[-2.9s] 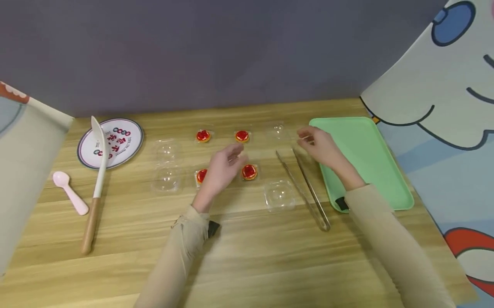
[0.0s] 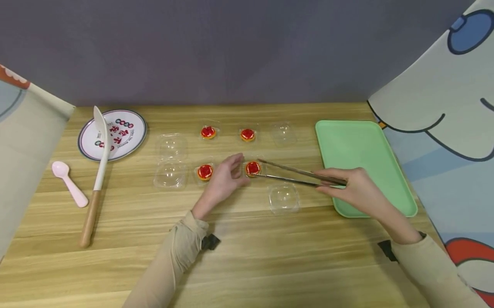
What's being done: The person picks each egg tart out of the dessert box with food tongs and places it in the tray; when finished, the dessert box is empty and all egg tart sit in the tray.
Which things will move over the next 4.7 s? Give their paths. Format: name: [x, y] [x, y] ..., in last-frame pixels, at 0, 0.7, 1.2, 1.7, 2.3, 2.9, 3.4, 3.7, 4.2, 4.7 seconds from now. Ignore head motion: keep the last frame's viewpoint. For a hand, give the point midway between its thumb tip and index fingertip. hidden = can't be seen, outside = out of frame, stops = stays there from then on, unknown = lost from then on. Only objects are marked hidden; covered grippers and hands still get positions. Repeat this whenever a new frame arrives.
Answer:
metal food tongs: [299, 175] [297, 170] [297, 171] [304, 172] [327, 173] [362, 176] [377, 178] stops
red-topped egg tart: [253, 169] [254, 168] [254, 167] [259, 164] [282, 158] [316, 155] [335, 156] stops
right hand: [319, 183] [311, 177] [310, 177] [317, 179] [345, 183] [376, 186] [394, 189] stops

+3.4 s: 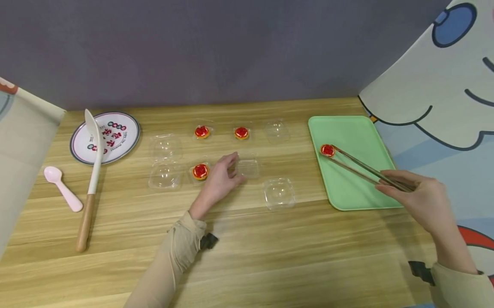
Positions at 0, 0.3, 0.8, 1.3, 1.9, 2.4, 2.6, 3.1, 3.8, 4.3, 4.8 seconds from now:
metal food tongs: [369, 171] [371, 172] [372, 172] [371, 170] [336, 166] [289, 165] [270, 167] [244, 171] [240, 169] stops
left hand: [242, 166] [242, 166] [242, 167] [242, 165] [233, 160] [196, 162] [190, 165] [190, 169] [193, 170] [196, 168] [198, 168]
right hand: [385, 181] [387, 183] [387, 183] [388, 181] [352, 175] [305, 173] [286, 173] [257, 175] [252, 174] stops

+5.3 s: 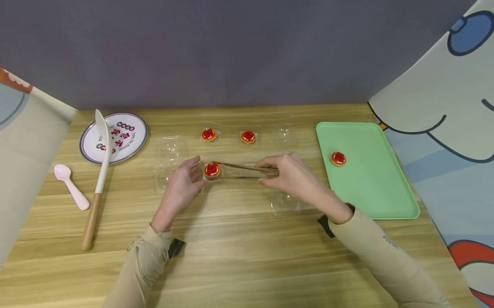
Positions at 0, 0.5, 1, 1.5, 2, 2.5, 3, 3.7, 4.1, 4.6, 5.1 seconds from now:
metal food tongs: [246, 171] [247, 170] [249, 168] [258, 169] [273, 168] [297, 169] [320, 172] [355, 176] [377, 176] [396, 179] [399, 181]
red-topped egg tart: [212, 170] [213, 169] [214, 165] [219, 162] [232, 158] [253, 155] [276, 152] [312, 151] [334, 149] [355, 152] [362, 155]
right hand: [259, 176] [259, 176] [260, 174] [271, 174] [288, 176] [309, 178] [332, 183] [370, 187] [393, 187] [411, 189] [413, 191]

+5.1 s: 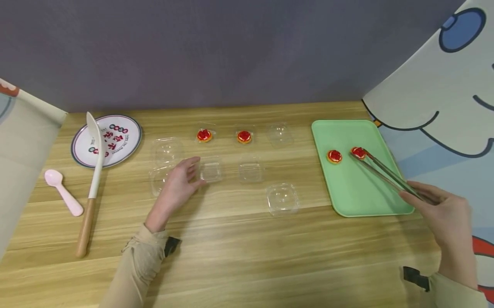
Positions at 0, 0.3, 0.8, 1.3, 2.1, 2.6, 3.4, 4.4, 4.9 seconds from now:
metal food tongs: [394, 178] [396, 179] [398, 179] [400, 179] [322, 148] [267, 143] [235, 136] stops
right hand: [408, 187] [409, 188] [412, 189] [416, 189] [336, 155] [281, 147] [246, 139] stops

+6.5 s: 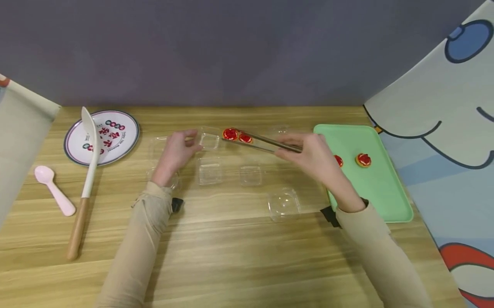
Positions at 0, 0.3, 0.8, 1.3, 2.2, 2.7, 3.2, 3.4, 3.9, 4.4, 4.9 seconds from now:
metal food tongs: [265, 143] [281, 148] [307, 159] [337, 179] [381, 207] [387, 217] [389, 222] [390, 223] [386, 218] [361, 192] [314, 155]
red-topped egg tart: [230, 134] [244, 137] [267, 143] [296, 158] [336, 179] [341, 188] stops
right hand: [278, 147] [294, 153] [320, 167] [352, 188] [395, 219] [403, 231] [407, 237] [409, 237] [406, 233] [377, 204] [329, 165]

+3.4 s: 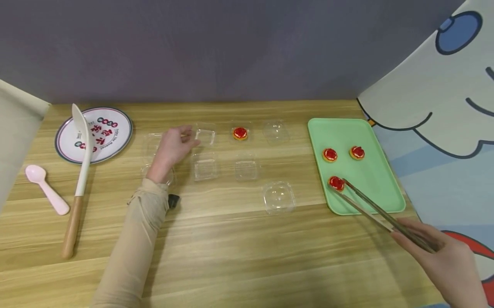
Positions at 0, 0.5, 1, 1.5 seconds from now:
metal food tongs: [383, 214] [379, 209] [354, 185] [308, 149]
left hand: [196, 134] [195, 133] [197, 129] [221, 129]
right hand: [401, 227] [398, 223] [370, 195] [323, 159]

